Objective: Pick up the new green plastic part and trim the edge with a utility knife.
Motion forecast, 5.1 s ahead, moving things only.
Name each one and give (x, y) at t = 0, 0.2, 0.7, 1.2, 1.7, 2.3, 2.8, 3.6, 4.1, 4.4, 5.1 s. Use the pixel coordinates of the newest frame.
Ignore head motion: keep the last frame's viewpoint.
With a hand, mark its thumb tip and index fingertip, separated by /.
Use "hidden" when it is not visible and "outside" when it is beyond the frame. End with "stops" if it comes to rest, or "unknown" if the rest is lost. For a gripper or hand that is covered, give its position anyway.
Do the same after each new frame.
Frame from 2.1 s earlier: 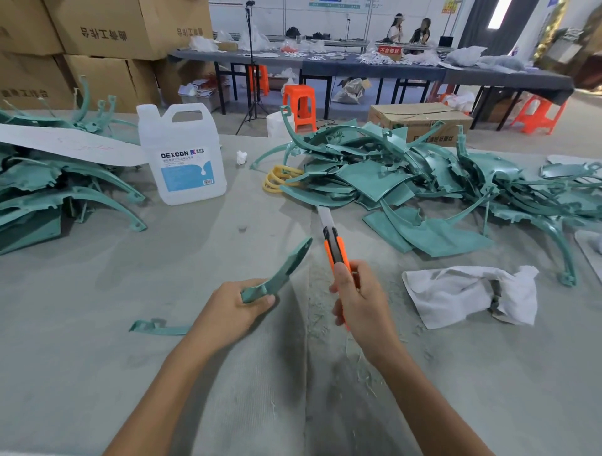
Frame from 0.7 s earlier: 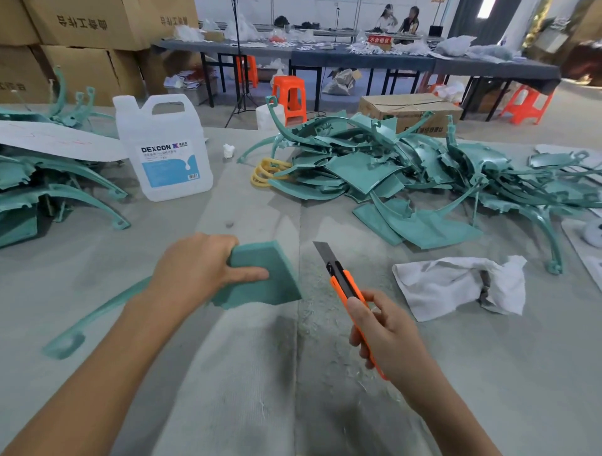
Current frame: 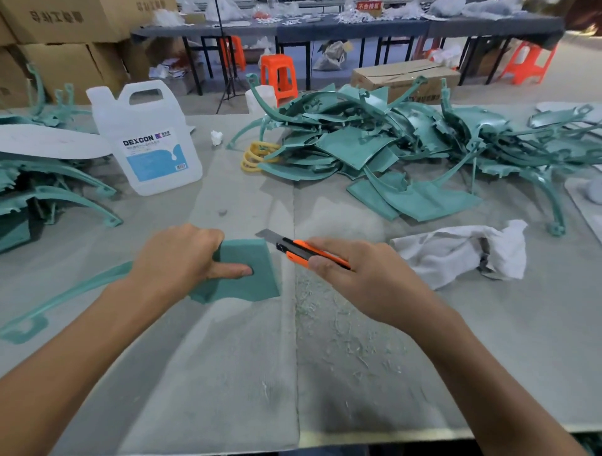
green plastic part: (235, 277) (237, 278) (235, 276) (234, 276) (233, 278) (237, 280) (248, 277) (265, 272) (260, 280) (256, 283) (217, 306)
orange and black utility knife: (310, 254) (311, 270) (316, 279) (298, 251) (301, 301) (306, 262) (308, 242) (311, 280) (295, 296) (303, 264) (274, 223)
left hand: (249, 275)/(202, 257) (249, 276)/(200, 259) (245, 270)/(201, 261) (247, 272)/(203, 261) (246, 273)/(199, 265) (248, 278)/(198, 261) (261, 256)/(225, 247) (270, 293)/(273, 269) (261, 292)/(272, 302) (254, 299)/(260, 322) (211, 319)/(226, 310)
right hand: (313, 256)/(300, 233) (311, 270)/(297, 264) (317, 279)/(309, 275) (303, 252)/(287, 242) (300, 298)/(297, 299) (300, 260)/(295, 256) (290, 257)/(302, 263) (299, 295)/(301, 296) (303, 311)/(291, 291) (308, 276)/(299, 257) (278, 225)/(285, 231)

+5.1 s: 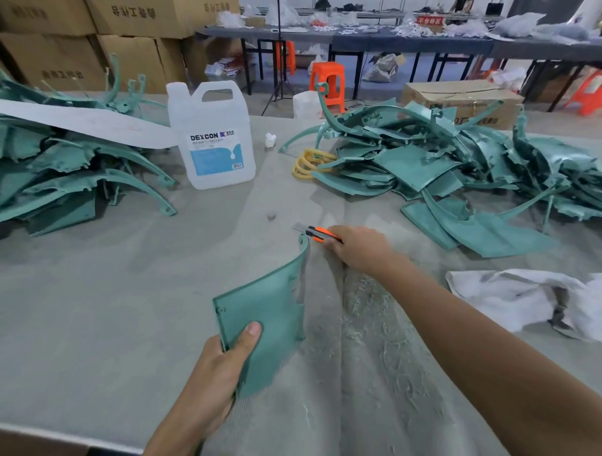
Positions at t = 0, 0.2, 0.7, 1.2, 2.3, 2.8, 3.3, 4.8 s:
green plastic part: (265, 315) (263, 315) (284, 326) (286, 330) (261, 317) (258, 323) (259, 319) (264, 319)
orange and black utility knife: (323, 235) (324, 232) (319, 315) (323, 310) (307, 227) (269, 320) (310, 263) (435, 316)
white cloth: (522, 299) (522, 299) (522, 299) (522, 299) (522, 299) (522, 299) (522, 299) (485, 292)
left hand: (258, 327)/(273, 320) (264, 323)/(272, 318) (284, 333)/(273, 368) (285, 339)/(275, 376) (261, 322)/(269, 320) (265, 323)/(274, 325) (261, 323)/(271, 323) (260, 331)/(269, 333)
right hand: (327, 237)/(333, 245) (330, 234)/(338, 243) (326, 309)/(302, 276) (328, 305)/(308, 281) (315, 229)/(308, 233) (281, 332)/(276, 285) (319, 269)/(314, 247) (478, 290)/(504, 288)

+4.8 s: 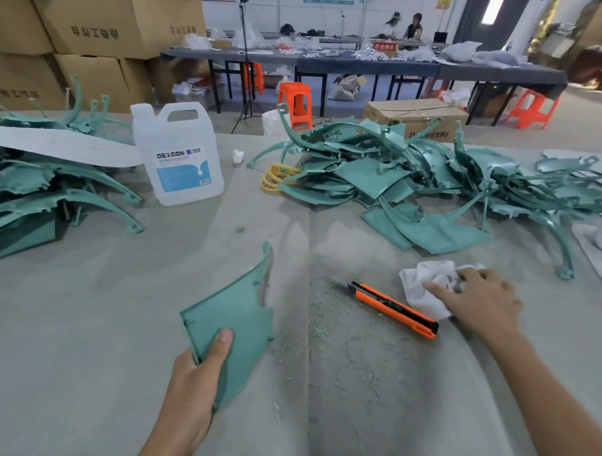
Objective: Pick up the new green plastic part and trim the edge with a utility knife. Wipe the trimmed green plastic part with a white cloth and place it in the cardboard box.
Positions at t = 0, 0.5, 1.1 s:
green plastic part: (235, 324) (279, 298) (289, 317)
white cloth: (435, 285) (445, 245) (390, 212)
left hand: (231, 335)/(241, 338) (262, 289)/(289, 288) (284, 346)/(294, 312)
right hand: (431, 284)/(454, 281) (447, 240)/(429, 216) (397, 197)/(391, 218)

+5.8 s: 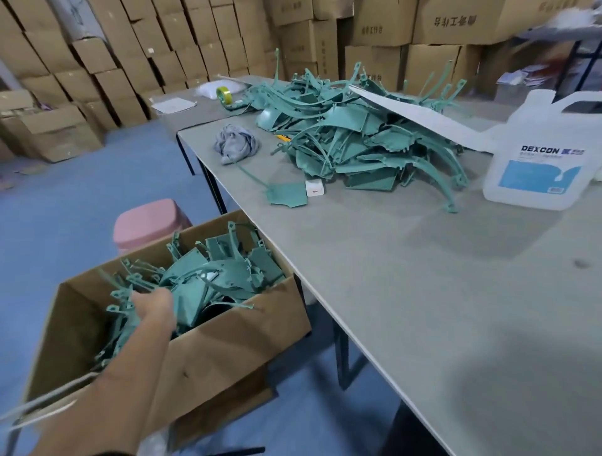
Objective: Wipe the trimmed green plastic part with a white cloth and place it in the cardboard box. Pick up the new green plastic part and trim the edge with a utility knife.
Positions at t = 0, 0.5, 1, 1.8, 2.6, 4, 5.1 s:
green plastic part: hidden outside outside outside (554, 356) outside outside

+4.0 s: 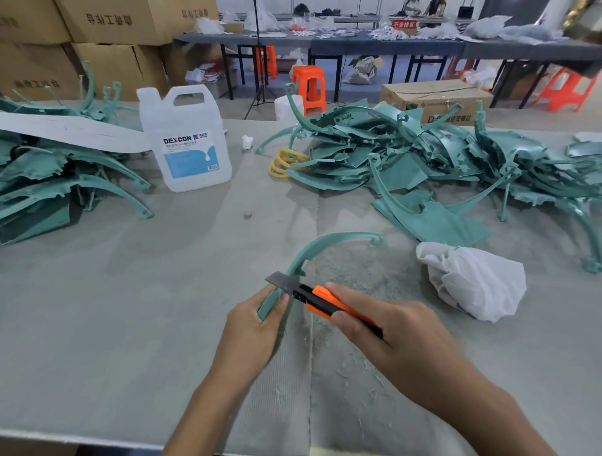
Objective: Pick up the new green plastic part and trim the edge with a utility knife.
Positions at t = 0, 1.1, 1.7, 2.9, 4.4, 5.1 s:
orange and black utility knife: (327, 305) (316, 296) (383, 252) (349, 260) (390, 254) (393, 266)
green plastic part: (287, 277) (288, 273) (283, 268) (291, 286) (290, 280) (231, 325)
left hand: (285, 294)/(293, 313) (283, 291)/(293, 303) (278, 291)/(287, 300) (288, 297)/(288, 275) (284, 303)/(282, 308) (271, 270)/(254, 250)
right hand: (340, 320)/(326, 276) (325, 314)/(321, 269) (388, 259)/(383, 254) (355, 265)/(341, 248) (398, 255)/(387, 258) (399, 272)/(398, 281)

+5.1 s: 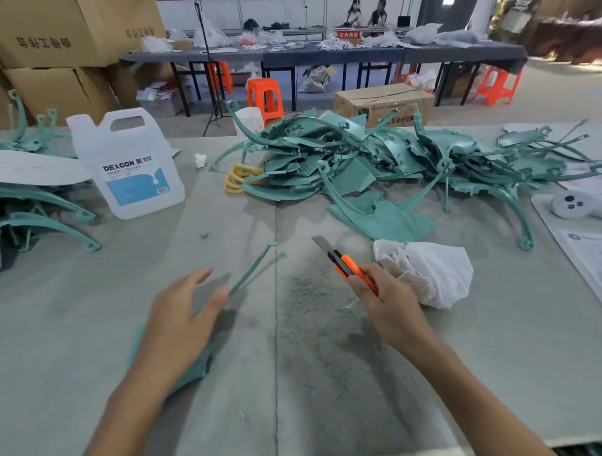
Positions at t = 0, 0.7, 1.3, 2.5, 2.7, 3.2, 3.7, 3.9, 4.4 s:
orange and black utility knife: (348, 269) (316, 272) (306, 281) (306, 285) (306, 283) (330, 274) (326, 276) (320, 274) (304, 274)
green plastic part: (193, 353) (166, 344) (167, 350) (160, 349) (159, 348) (162, 353) (178, 352) (182, 355) (185, 354)
left hand: (224, 291)/(207, 272) (276, 264)/(274, 288) (271, 263)/(273, 283) (261, 265)/(271, 285) (260, 265)/(271, 285) (264, 267)/(254, 244) (241, 283)/(237, 296) (246, 286)/(237, 304) (244, 280)/(234, 302)
right hand: (352, 275)/(353, 283) (321, 279)/(317, 283) (310, 294)/(308, 283) (309, 296)/(304, 282) (309, 295)/(304, 289) (328, 284)/(322, 284) (324, 289)/(320, 287) (319, 288)/(321, 286) (306, 282)/(309, 277)

